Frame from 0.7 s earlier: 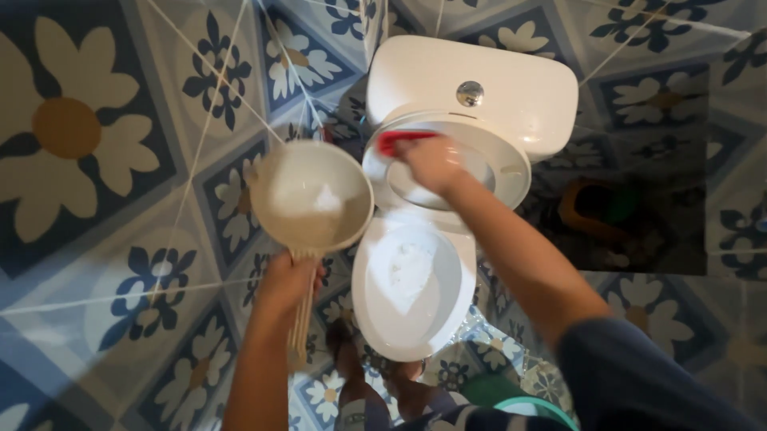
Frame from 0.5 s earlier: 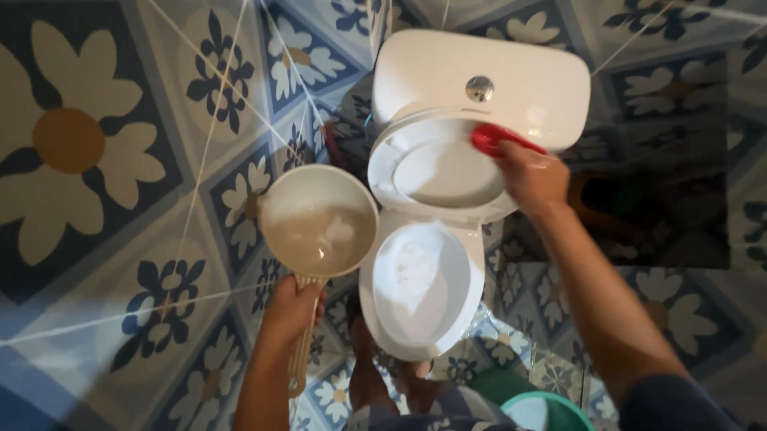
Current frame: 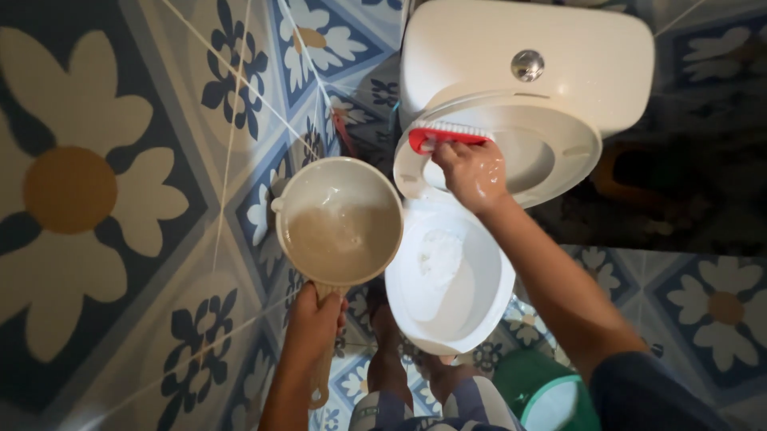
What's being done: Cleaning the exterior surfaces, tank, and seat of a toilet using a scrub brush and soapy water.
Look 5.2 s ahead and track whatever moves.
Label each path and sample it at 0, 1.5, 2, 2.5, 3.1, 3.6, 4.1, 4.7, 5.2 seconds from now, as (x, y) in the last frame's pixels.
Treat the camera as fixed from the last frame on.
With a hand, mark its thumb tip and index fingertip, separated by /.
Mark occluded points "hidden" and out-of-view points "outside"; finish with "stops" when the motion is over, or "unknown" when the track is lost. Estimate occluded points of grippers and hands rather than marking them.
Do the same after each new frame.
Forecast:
beige plastic water dipper: (339, 223) (329, 231) (334, 231) (334, 229) (329, 218) (335, 218) (353, 209) (452, 177) (712, 35)
red scrub brush: (447, 136) (403, 187) (451, 215) (412, 212) (399, 165) (415, 198) (444, 154) (559, 179) (554, 154)
left hand: (337, 293)/(341, 288) (320, 293)/(322, 287) (323, 290)/(323, 286) (324, 287)/(324, 284) (326, 284)/(326, 280) (332, 279)/(333, 276) (349, 274)/(349, 271) (426, 261)/(418, 258) (558, 138)/(552, 122)
right hand: (439, 156)/(443, 156) (399, 198)/(401, 197) (442, 217)/(448, 215) (415, 223)/(412, 218) (390, 176)/(392, 174) (412, 209)/(418, 205) (438, 170)/(451, 172) (560, 194)/(554, 204) (560, 174)/(563, 148)

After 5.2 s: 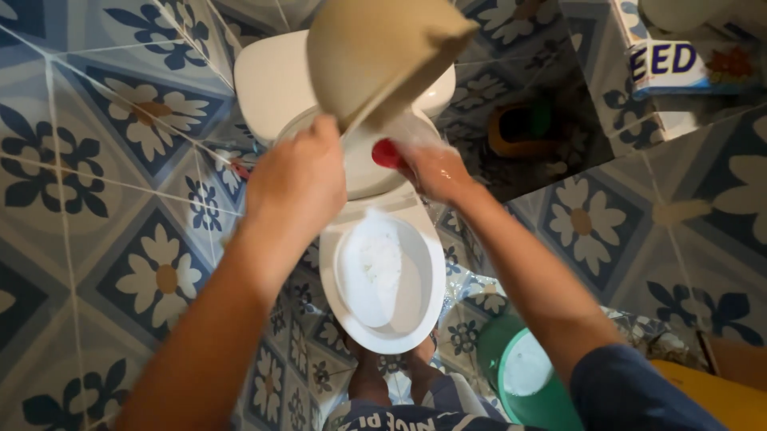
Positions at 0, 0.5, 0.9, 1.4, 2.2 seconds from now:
beige plastic water dipper: (383, 57) (283, 90) (261, 242) (312, 269) (332, 275)
red scrub brush: (391, 153) (438, 159) (447, 167) (450, 197) (456, 200)
left hand: (323, 158)/(316, 148) (292, 184)/(273, 158) (302, 294)/(296, 294) (339, 313)/(338, 317) (358, 319)/(357, 320)
right hand: (402, 167)/(396, 146) (434, 174)/(443, 171) (445, 181)/(456, 182) (450, 216)/(454, 212) (452, 209)/(454, 206)

